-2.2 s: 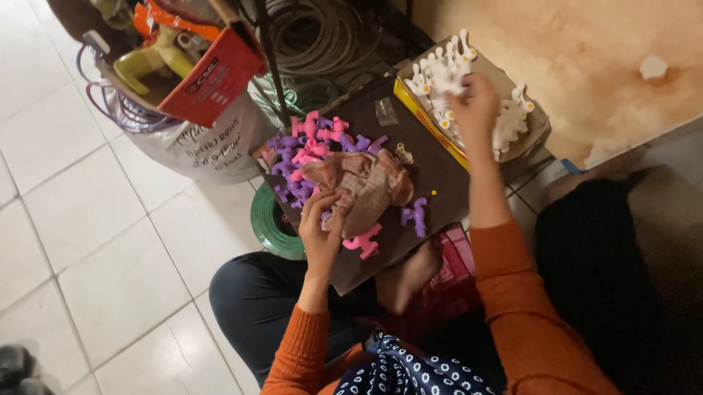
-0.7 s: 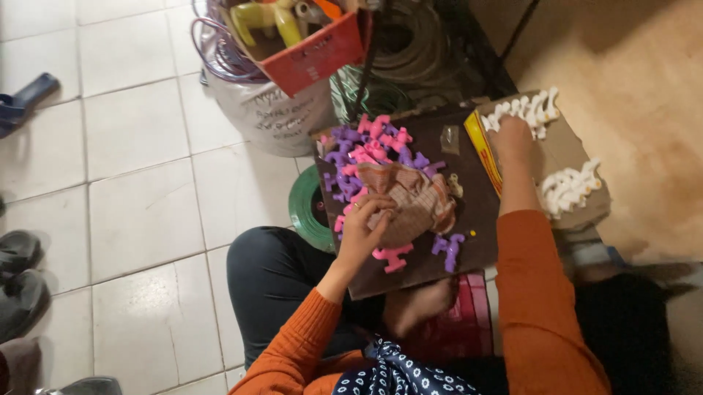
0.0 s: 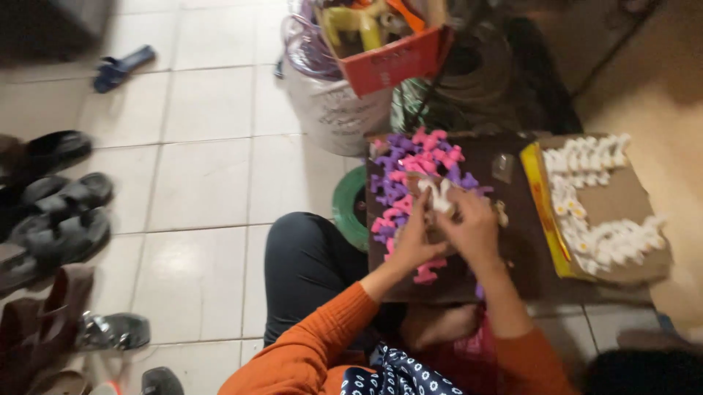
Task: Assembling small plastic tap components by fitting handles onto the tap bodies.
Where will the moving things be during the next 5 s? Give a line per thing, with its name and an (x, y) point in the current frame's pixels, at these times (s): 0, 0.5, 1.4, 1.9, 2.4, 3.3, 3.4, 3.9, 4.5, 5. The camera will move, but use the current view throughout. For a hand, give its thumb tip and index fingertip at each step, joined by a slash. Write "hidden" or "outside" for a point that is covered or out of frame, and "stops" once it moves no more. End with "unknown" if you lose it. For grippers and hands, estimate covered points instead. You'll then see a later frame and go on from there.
white plastic tap: (437, 195) (419, 223) (415, 222) (411, 221) (404, 224) (404, 223) (405, 223) (415, 227) (418, 234) (420, 239)
small beige washer: hidden hidden hidden hidden hidden hidden hidden (501, 213) (467, 207) (431, 219)
left hand: (453, 247)/(432, 189) (445, 224)/(433, 212) (428, 211)/(421, 204) (419, 208)/(416, 203) (413, 212)/(409, 206) (408, 202)/(408, 205) (409, 206)/(408, 207) (422, 211)/(418, 212) (420, 216)/(426, 220) (423, 221)/(430, 227)
right hand: (439, 210)/(446, 194) (432, 207)/(433, 210) (434, 211)/(439, 212) (421, 219)/(430, 203) (422, 220)/(433, 193) (446, 215)/(446, 207) (446, 219)/(449, 206) (504, 216)/(506, 214) (467, 208)/(473, 200) (431, 217)/(437, 210)

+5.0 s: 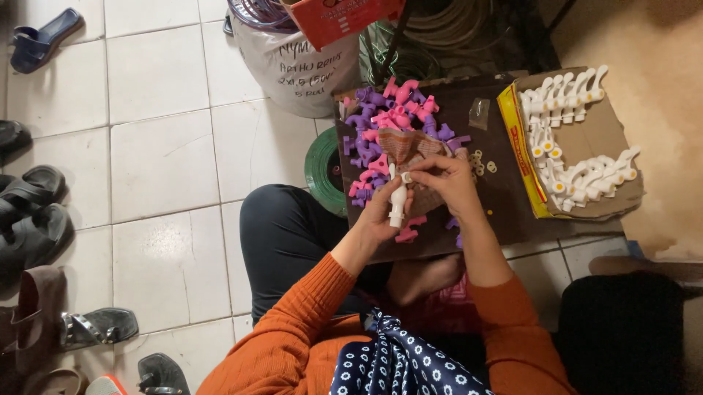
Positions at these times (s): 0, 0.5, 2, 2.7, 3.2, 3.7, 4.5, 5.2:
white plastic tap: (398, 197) (398, 197) (397, 196) (397, 194) (397, 189) (397, 187) (403, 157) (400, 161)
small white tap nozzle: hidden hidden (407, 177) (412, 175) (418, 170) (422, 172) (433, 152) (433, 157)
left hand: (399, 178)/(408, 183) (399, 177)/(408, 184) (400, 176)/(405, 182) (402, 171)/(404, 177) (402, 172)/(403, 171) (411, 175)/(405, 167) (430, 163)/(425, 147) (421, 158)/(416, 149)
right hand: (406, 174)/(412, 166) (405, 174)/(409, 165) (406, 175)/(402, 171) (403, 180)/(402, 170) (407, 172)/(409, 164) (405, 185)/(412, 155) (433, 151)/(444, 146) (419, 166)/(430, 149)

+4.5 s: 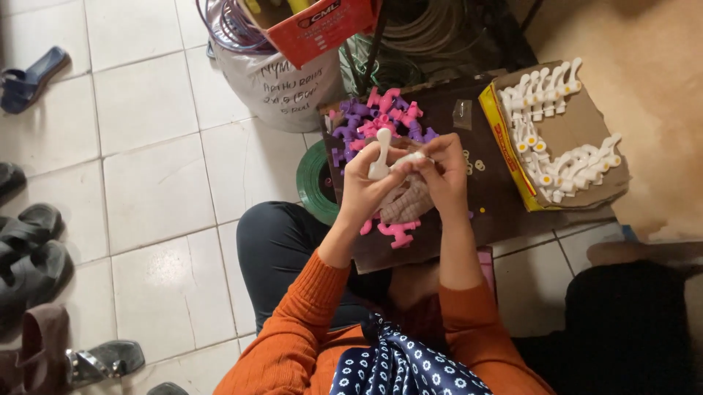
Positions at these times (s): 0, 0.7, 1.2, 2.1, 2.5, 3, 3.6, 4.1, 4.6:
white plastic tap: (390, 165) (388, 168) (385, 163) (391, 183) (388, 175) (387, 167) (436, 142) (556, 129) hidden
small white tap nozzle: (418, 157) (420, 161) (419, 158) (411, 168) (408, 172) (407, 165) hidden hidden hidden
left hand: (415, 168)/(409, 153) (408, 164)/(402, 155) (401, 157)/(400, 150) (396, 170)/(395, 174) (400, 180)/(392, 174) (390, 166)/(384, 167) (427, 167)/(414, 133) (435, 201)/(437, 176) (436, 197)/(438, 173)
right hand: (418, 155)/(429, 150) (406, 171)/(416, 153) (402, 167)/(413, 143) (415, 166)/(411, 159) (418, 156)/(407, 150) (413, 151)/(431, 133) (441, 159)/(451, 142) (563, 130)/(563, 118) (565, 122)/(561, 111)

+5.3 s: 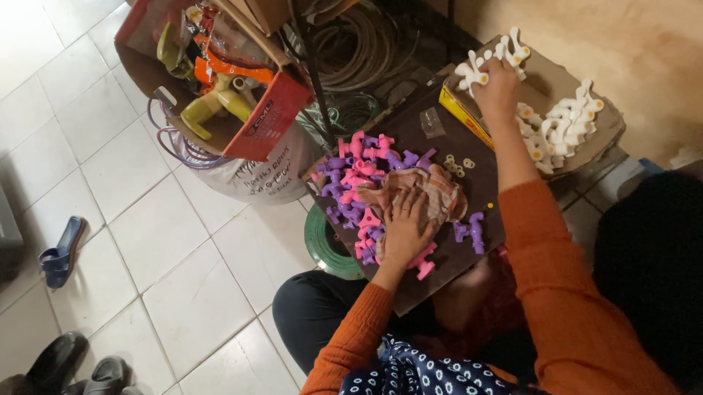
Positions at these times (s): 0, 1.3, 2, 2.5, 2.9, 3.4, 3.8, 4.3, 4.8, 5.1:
white plastic tap: (472, 74) (372, 238) (355, 233) (364, 236) (367, 234) (368, 234) (377, 234) (382, 236) stops
small white tap nozzle: hidden (385, 220) (373, 216) (381, 216) (383, 213) (415, 201) (417, 200) (417, 200) (417, 200) hidden
small beige washer: hidden (468, 167) (468, 167) (468, 167) (468, 167) (468, 167) (468, 167) (467, 165) (458, 164) (383, 213)
left hand: (436, 221)/(424, 193) (373, 218)/(373, 220) (352, 222)/(345, 217) (366, 218)/(366, 217) (369, 218)/(366, 214) (366, 216)/(369, 218) (374, 215)/(375, 217) (377, 217)/(383, 217) stops
right hand: (478, 83)/(482, 72) (367, 219)/(377, 212) (362, 229)/(361, 198) (371, 226)/(371, 215) (374, 225)/(373, 211) (406, 194)/(407, 182) (473, 168)/(476, 164) (469, 168)/(472, 164) (461, 163)/(463, 157) (389, 207)/(389, 200)

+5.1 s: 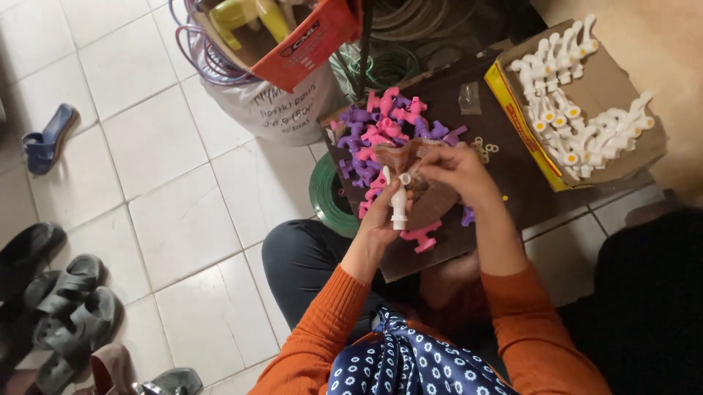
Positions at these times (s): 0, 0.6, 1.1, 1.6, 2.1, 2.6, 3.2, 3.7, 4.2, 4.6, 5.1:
small white tap nozzle: hidden hidden hidden (433, 169) (406, 171) (392, 184) (399, 173) (404, 172) stops
small beige washer: (416, 172) (397, 180) (395, 184) (395, 181) (392, 180) hidden hidden hidden hidden hidden hidden
left hand: (399, 180)/(404, 182) (399, 181)/(403, 184) (399, 183)/(404, 189) (392, 180)/(400, 181) (392, 178)/(400, 182) (396, 179)/(401, 185) (388, 175)/(390, 177) (392, 179)/(387, 177) (394, 180)/(390, 176) (383, 175)/(387, 172) (403, 189)/(398, 178)
right hand: (416, 169)/(418, 162) (400, 184)/(402, 175) (402, 178)/(404, 170) (435, 174)/(435, 165) (408, 175)/(402, 166) (395, 184)/(389, 182) (394, 180)/(394, 169) (396, 178)/(394, 168) (394, 185)/(391, 159) (385, 181)/(388, 165) (402, 160)/(405, 170)

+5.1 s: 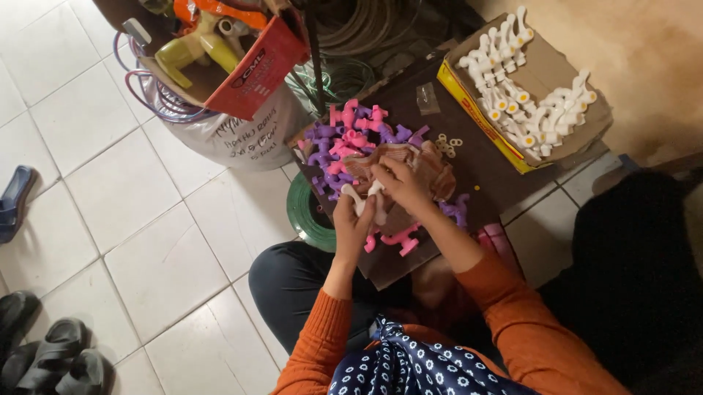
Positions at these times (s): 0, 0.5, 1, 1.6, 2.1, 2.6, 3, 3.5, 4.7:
white plastic tap: (367, 203) (363, 202) (364, 203) (356, 203) (365, 169) (545, 59) (527, 76) hidden hidden
white plastic tap: hidden (476, 63) (476, 63) (476, 63) (476, 63) (476, 63) (476, 63) (477, 60) (356, 203)
left hand: (376, 196)/(370, 186) (368, 193)/(362, 179) (365, 194)/(361, 176) (367, 197)/(357, 176) (333, 186)/(346, 156) (423, 206)/(414, 182) (423, 201)/(414, 178) (424, 201)/(416, 180) (369, 190)/(361, 187)
right hand: (372, 168)/(377, 177) (374, 190)/(372, 177) (367, 193)/(367, 177) (365, 187)/(364, 177) (364, 180)/(366, 164) (544, 71)/(551, 55) (538, 81)/(533, 66) (488, 68)/(494, 59) (365, 180)/(365, 177)

